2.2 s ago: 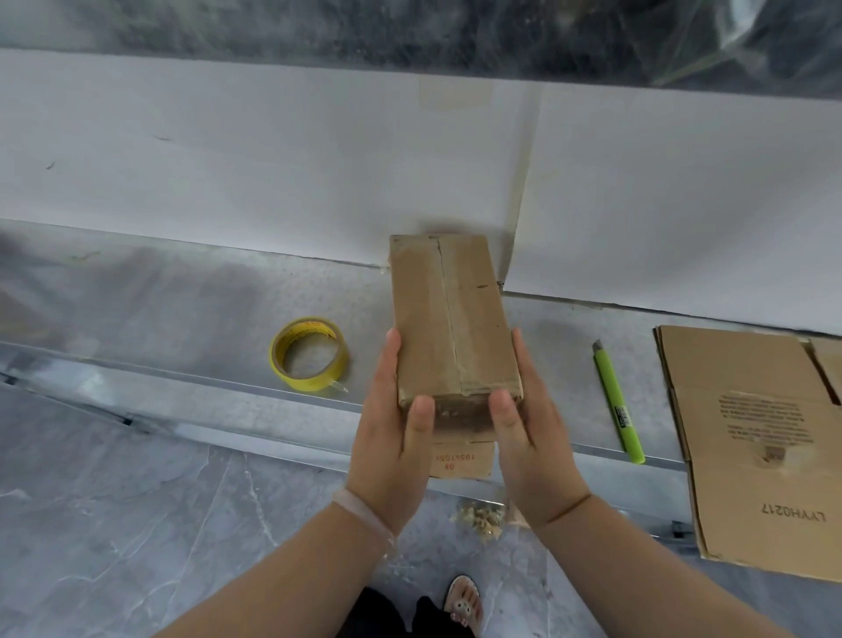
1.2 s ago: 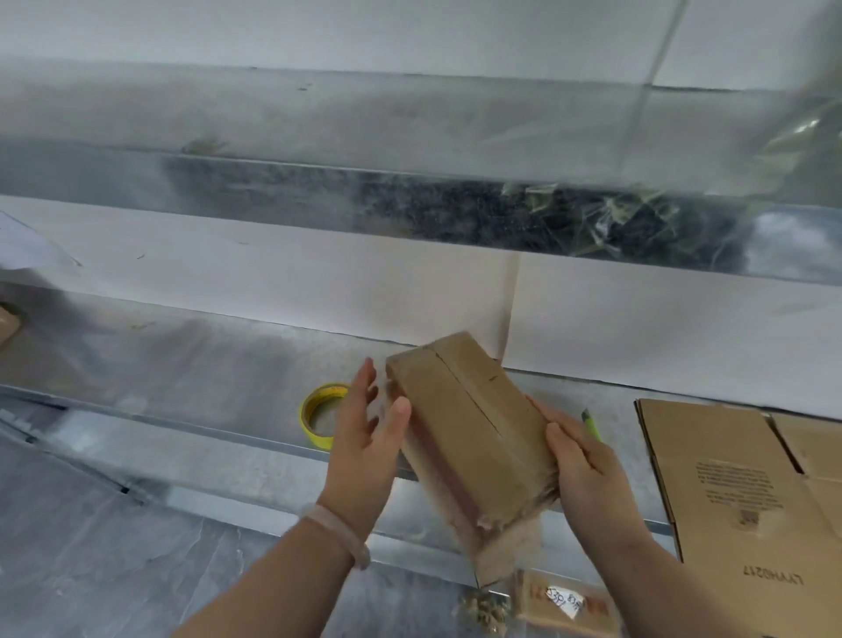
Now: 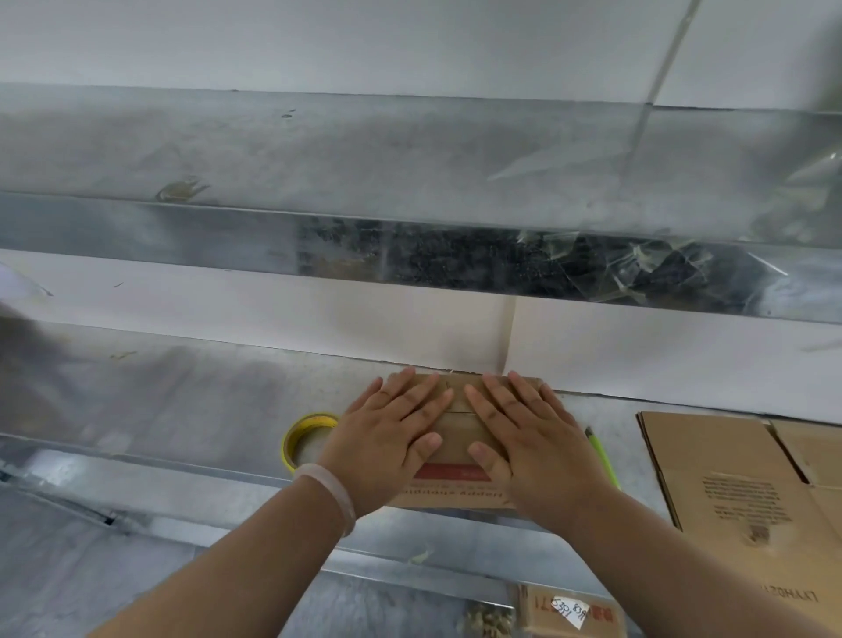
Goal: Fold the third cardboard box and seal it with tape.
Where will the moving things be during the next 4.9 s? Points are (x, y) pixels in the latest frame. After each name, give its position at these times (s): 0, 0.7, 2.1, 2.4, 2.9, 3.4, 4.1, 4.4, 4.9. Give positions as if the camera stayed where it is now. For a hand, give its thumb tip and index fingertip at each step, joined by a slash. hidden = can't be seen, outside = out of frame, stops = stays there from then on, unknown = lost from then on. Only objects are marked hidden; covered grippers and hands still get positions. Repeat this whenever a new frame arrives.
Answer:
small cardboard box with red print: (455, 437) (466, 434) (468, 437) (473, 447) (492, 467) (481, 448) (474, 450) (475, 451) (478, 440)
left hand: (437, 428)/(449, 382) (460, 403)/(462, 378) (379, 373)/(385, 368) (398, 408)/(390, 389) (382, 421)/(395, 404) (379, 462)/(386, 446) (384, 459)/(398, 458) (401, 480)/(392, 433) (427, 460)/(419, 381)
right hand: (477, 439)/(470, 380) (474, 406)/(483, 361) (537, 375)/(543, 369) (530, 403)/(536, 393) (591, 375)/(553, 410) (571, 463)/(580, 427) (558, 454)/(550, 439) (544, 478)/(593, 391) (539, 450)/(535, 372)

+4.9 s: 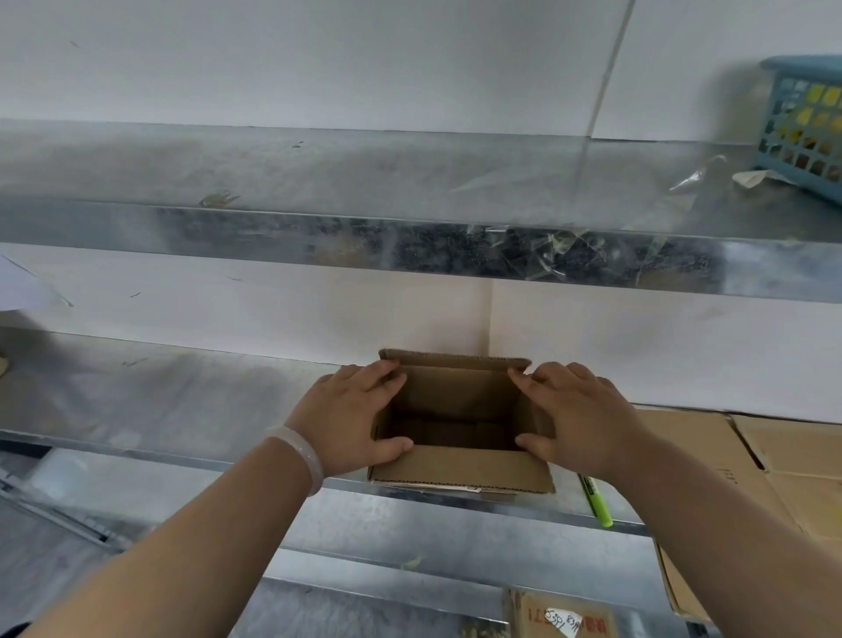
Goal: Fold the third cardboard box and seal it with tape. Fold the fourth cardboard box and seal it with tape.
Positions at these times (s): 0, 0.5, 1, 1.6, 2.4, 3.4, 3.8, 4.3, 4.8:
small cardboard box with red print: (458, 422) (458, 414) (453, 417) (162, 425) outside outside outside outside outside
left hand: (411, 436)/(406, 373) (427, 435)/(417, 358) (353, 387)/(360, 389) outside outside outside outside outside outside
right hand: (510, 430)/(508, 364) (495, 405)/(509, 347) (559, 393)/(553, 386) (261, 381)/(276, 368) (64, 349)/(87, 337) outside outside outside outside/(13, 391)

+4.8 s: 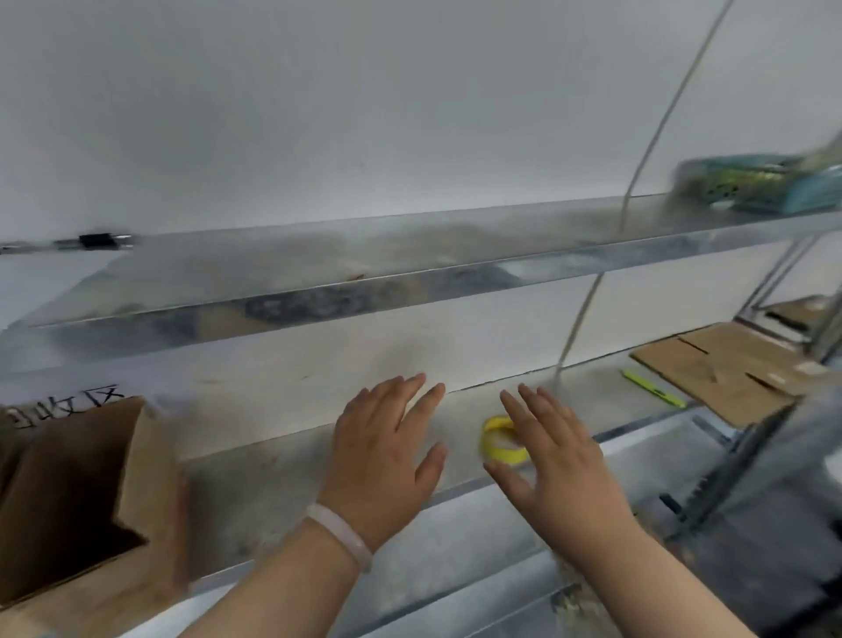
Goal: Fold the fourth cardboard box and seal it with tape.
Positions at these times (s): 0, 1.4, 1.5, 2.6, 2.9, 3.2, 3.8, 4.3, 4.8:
larger cardboard box with black print: (730, 368) (730, 368) (730, 368) (736, 334) (703, 333) (670, 341) (634, 358) stops
left hand: (442, 445)/(436, 393) (723, 368)/(701, 351) (720, 375)/(694, 361) (676, 339)/(671, 329) (651, 330)/(640, 326) (634, 332)/(594, 339) (608, 347)/(554, 346) (636, 380)/(597, 355) (612, 363)/(592, 352)
right hand: (485, 455)/(502, 390) (802, 363)/(805, 350) (790, 360)/(790, 352) (799, 311)/(800, 317) (773, 319)/(753, 322) (741, 326)/(718, 329) (686, 343)/(673, 323) (677, 341)/(680, 306) (684, 306)/(674, 287)

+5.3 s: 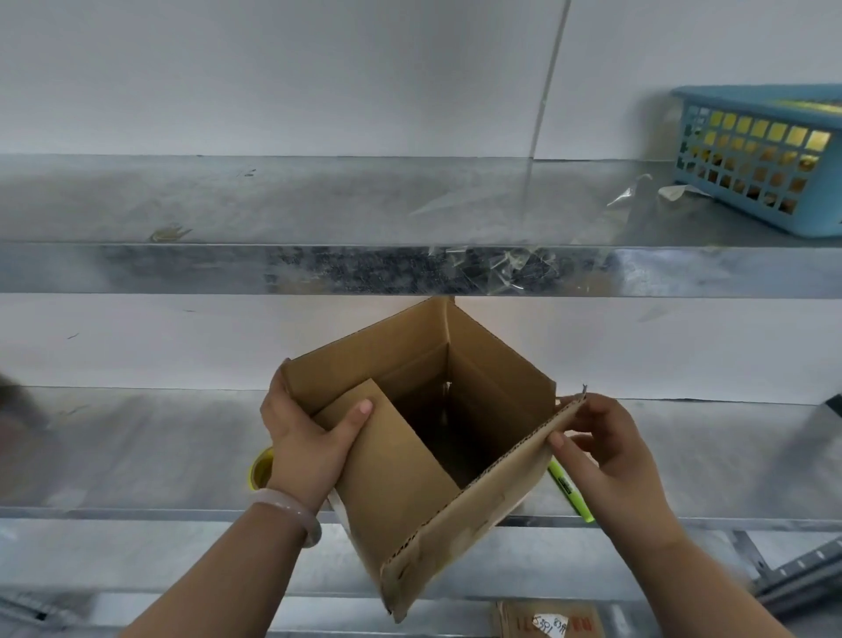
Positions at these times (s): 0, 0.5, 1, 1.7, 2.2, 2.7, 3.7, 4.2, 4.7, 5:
larger cardboard box with black print: (432, 447) (401, 465) (385, 472) (446, 453) (458, 466) (453, 465) (437, 451) (427, 460) (456, 487) (468, 492)
left hand: (373, 399)/(293, 361) (341, 429)/(280, 360) (292, 492)/(277, 413) (385, 469)/(366, 396) (414, 483)/(366, 401) (410, 475)/(385, 409) (376, 427)/(369, 388) (359, 448)/(353, 401) (400, 477)/(389, 430) (414, 485)/(400, 438)
right hand: (546, 436)/(561, 408) (490, 441)/(505, 436) (448, 441)/(467, 379) (506, 429)/(551, 350) (517, 462)/(517, 401) (502, 475)/(522, 406) (498, 449)/(513, 395) (484, 478)/(504, 414) (512, 483)/(522, 434) (529, 483)/(534, 435)

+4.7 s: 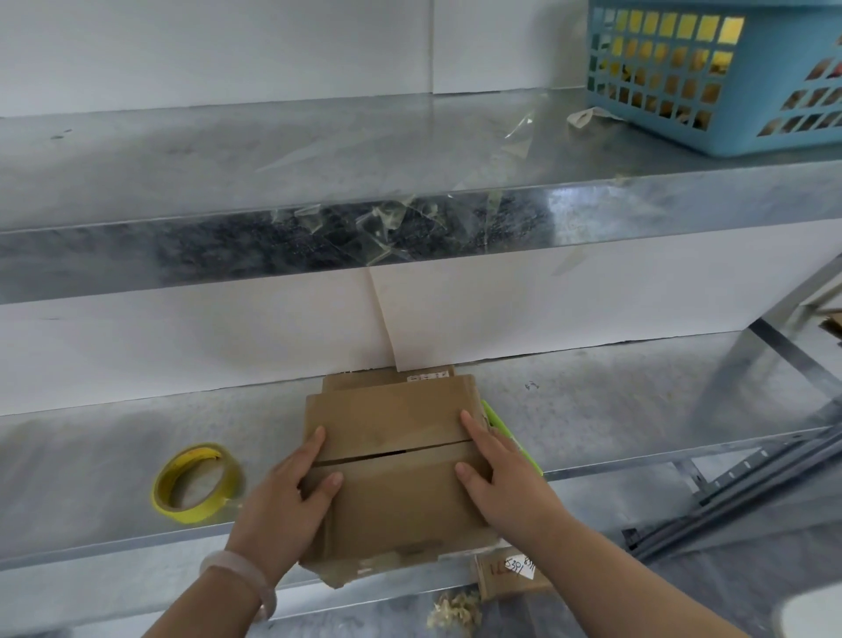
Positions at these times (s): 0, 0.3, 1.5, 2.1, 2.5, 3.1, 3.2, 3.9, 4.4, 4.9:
larger cardboard box with black print: (397, 470) (411, 473) (408, 462) (432, 475) (448, 467) (494, 450) (492, 451) (484, 452) (478, 450) (474, 450)
green utility knife: (509, 435) (509, 435) (509, 435) (536, 464) (540, 404) (605, 403) stops
left hand: (335, 470)/(319, 421) (351, 477)/(332, 428) (339, 487)/(337, 438) (361, 496)/(363, 443) (377, 489)/(379, 440) (431, 464)/(417, 423) (432, 463)/(418, 422) (434, 477)/(412, 430) (429, 470)/(403, 436) (464, 469)/(451, 422)
right hand: (455, 458)/(462, 405) (472, 454)/(474, 404) (439, 350)/(421, 347) (523, 418)/(524, 407) (552, 421)/(545, 407) (567, 414)/(572, 389) (545, 442)/(566, 422) (557, 431)/(566, 407) (533, 441)/(545, 386) (522, 437)/(521, 389)

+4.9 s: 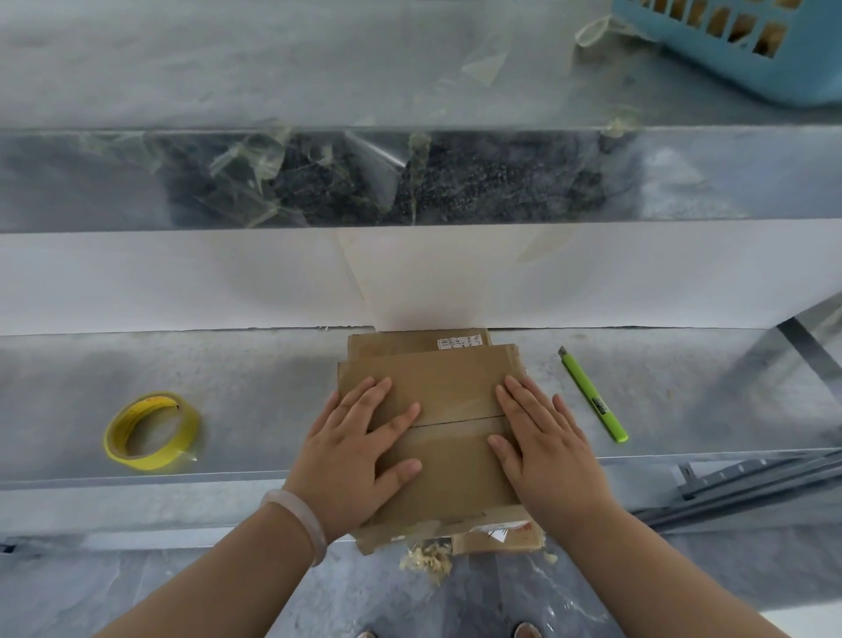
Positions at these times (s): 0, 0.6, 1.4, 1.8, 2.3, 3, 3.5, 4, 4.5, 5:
yellow tape roll: (153, 431) (153, 431) (347, 389) (455, 404) (468, 407) (472, 399) (456, 398) (425, 394) (433, 399) (462, 398)
left hand: (418, 458)/(416, 402) (363, 434)/(362, 388) (333, 361)/(334, 384) (463, 378)/(461, 391) (477, 370)/(469, 399) (458, 383)/(444, 417) (451, 369)/(424, 408) (454, 364)/(407, 391) (460, 383)/(407, 408) (488, 392)/(441, 405)
right hand: (490, 428)/(499, 375) (461, 442)/(468, 390) (467, 444)/(467, 378) (477, 424)/(466, 377) (484, 381)/(483, 394) (521, 367)/(507, 377) (500, 372)/(499, 384) (515, 371)/(513, 378) (542, 368)/(538, 372) (590, 379)/(581, 384)

